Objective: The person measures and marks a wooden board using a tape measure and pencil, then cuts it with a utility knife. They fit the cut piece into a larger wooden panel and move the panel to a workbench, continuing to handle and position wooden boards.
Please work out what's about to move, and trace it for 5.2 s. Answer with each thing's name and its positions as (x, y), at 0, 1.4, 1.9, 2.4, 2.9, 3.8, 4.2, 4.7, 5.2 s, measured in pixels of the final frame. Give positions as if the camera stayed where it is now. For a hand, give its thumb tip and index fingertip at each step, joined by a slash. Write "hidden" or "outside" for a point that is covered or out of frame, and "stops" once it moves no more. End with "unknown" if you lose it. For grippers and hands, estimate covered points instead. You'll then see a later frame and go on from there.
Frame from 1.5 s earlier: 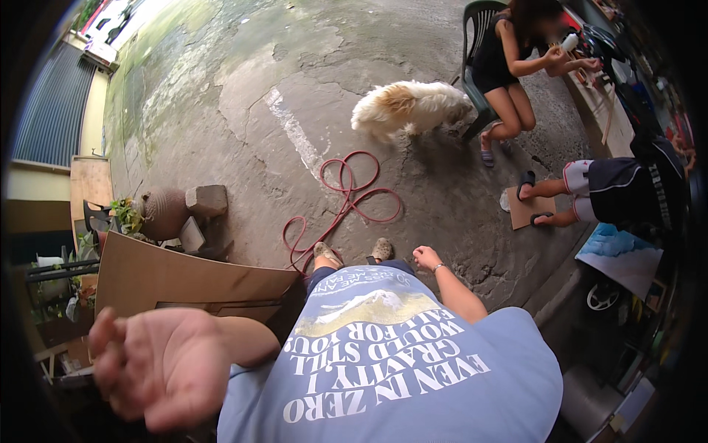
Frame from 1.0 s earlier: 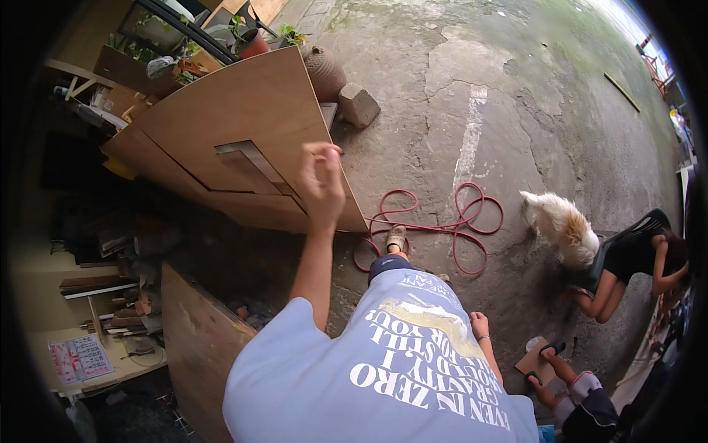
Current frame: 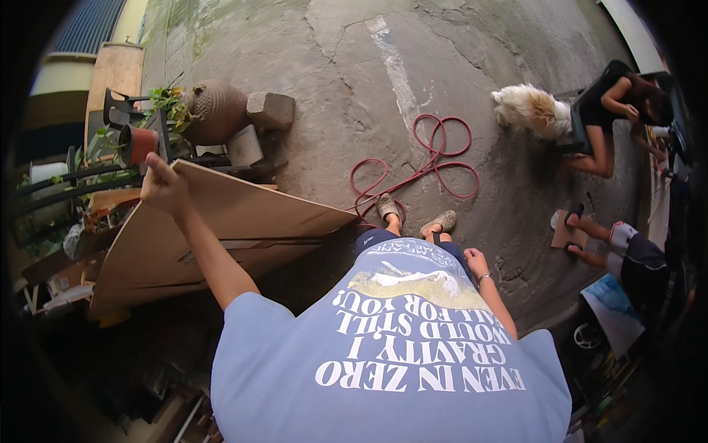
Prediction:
large plywood sheet: (216, 227) (236, 230) (198, 224) (188, 218) (177, 239) (181, 86) (248, 148) (307, 204) (333, 178)
left hand: (152, 152)/(168, 169) (118, 213)/(145, 223) (121, 207)/(152, 220) (103, 202)/(140, 219) (64, 243)/(103, 244) outside/(227, 23) outside/(354, 11) (443, 156)/(440, 160) (541, 146)/(537, 140)
right hand: (464, 251)/(463, 253) (409, 216)/(416, 201) (281, 227)/(285, 217) (280, 219)/(289, 215) (265, 237)/(272, 235) (372, 134)/(381, 126) (407, 122)/(414, 116) (399, 121)/(404, 116) (380, 118)/(379, 111)

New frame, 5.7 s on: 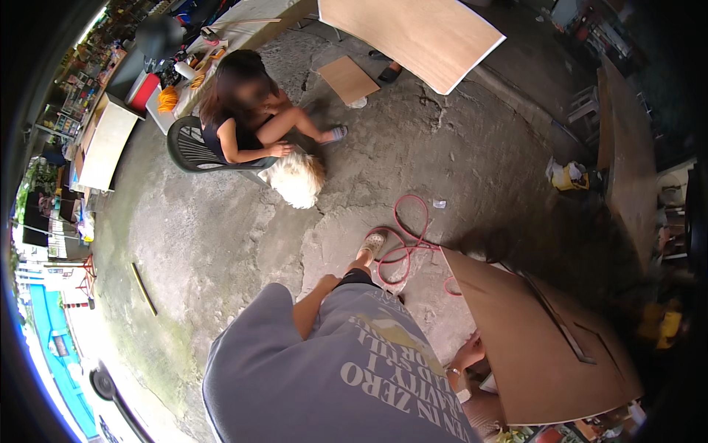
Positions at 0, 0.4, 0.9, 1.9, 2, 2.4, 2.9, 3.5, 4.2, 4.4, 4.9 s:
large plywood sheet: (537, 338) (548, 358) (548, 358) (535, 354) (537, 353) (539, 366) (543, 365) (538, 375) (459, 380) (405, 368) (341, 353)
left hand: (340, 279)/(335, 281) (333, 293)/(328, 295) (336, 272)/(334, 274) (473, 374)/(488, 343) (477, 397)/(502, 366) (495, 389)/(503, 383) (491, 386)/(501, 384) (450, 383)/(467, 380) (313, 368)/(316, 355) (246, 333)/(251, 327) (143, 283)/(148, 273)
right hand: (480, 329)/(476, 330) (454, 330)/(454, 331) (407, 353)/(406, 357) (571, 425)/(583, 418) (573, 420)/(587, 409) (583, 424)/(591, 404) (590, 417)/(586, 402) (575, 429)/(566, 416) outside outside (232, 423)/(264, 438)

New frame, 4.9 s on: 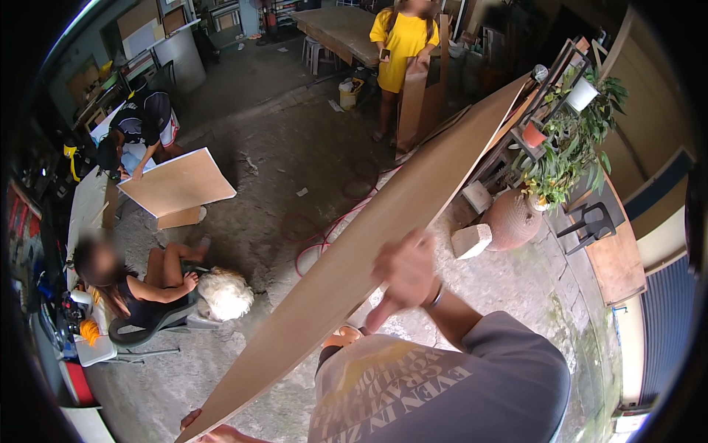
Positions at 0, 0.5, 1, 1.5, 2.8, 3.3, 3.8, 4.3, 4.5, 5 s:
large plywood sheet: (360, 253) (368, 256) (334, 308) (299, 353) (245, 423) outside (201, 437) (207, 442) (208, 439) (212, 407)
left hand: (192, 419)/(189, 412) (190, 437)/(190, 430) outside unknown
right hand: (365, 314)/(388, 264) (427, 251)/(441, 229) (313, 404)/(334, 389) outside outside/(294, 442) outside outside outside outside outside

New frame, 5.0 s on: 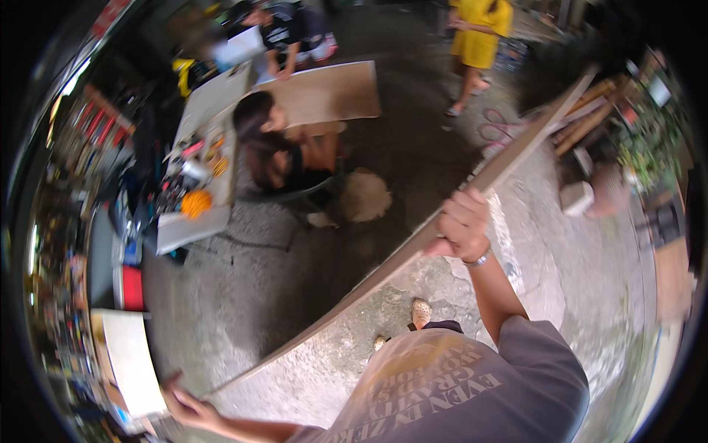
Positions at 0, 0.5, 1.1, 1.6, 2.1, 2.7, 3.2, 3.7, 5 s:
large plywood sheet: (404, 255) (419, 271) (386, 395) outside outside (491, 439) outside (582, 375) (596, 146)
left hand: (172, 384)/(179, 375) (228, 404)/(232, 402) outside/(193, 433) outside outside unknown
right hand: (417, 252)/(452, 231) (457, 257)/(487, 237) (482, 374)/(526, 321) outside/(593, 425) unknown

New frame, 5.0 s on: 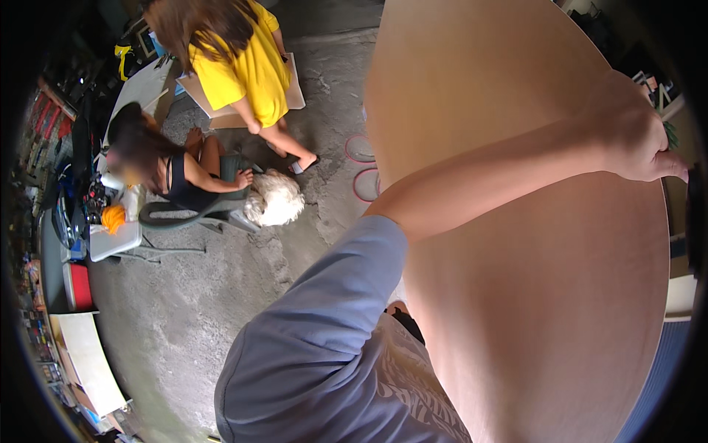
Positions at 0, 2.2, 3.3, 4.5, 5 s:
large plywood sheet: (520, 221) outside stops
left hand: (670, 179)/(633, 151) outside outside outside outside
right hand: (608, 439)/(594, 433) outside outside outside outside

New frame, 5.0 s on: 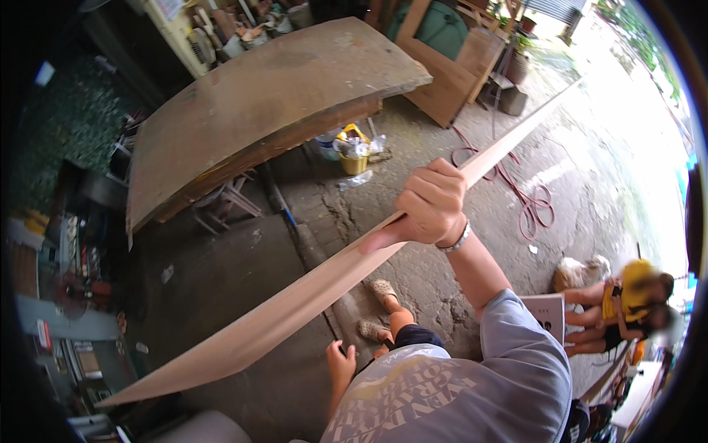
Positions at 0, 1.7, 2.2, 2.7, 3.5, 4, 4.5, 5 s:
large plywood sheet: (348, 266) outside (181, 4) (190, 2) (248, 120) (266, 110) (271, 111) (242, 135)

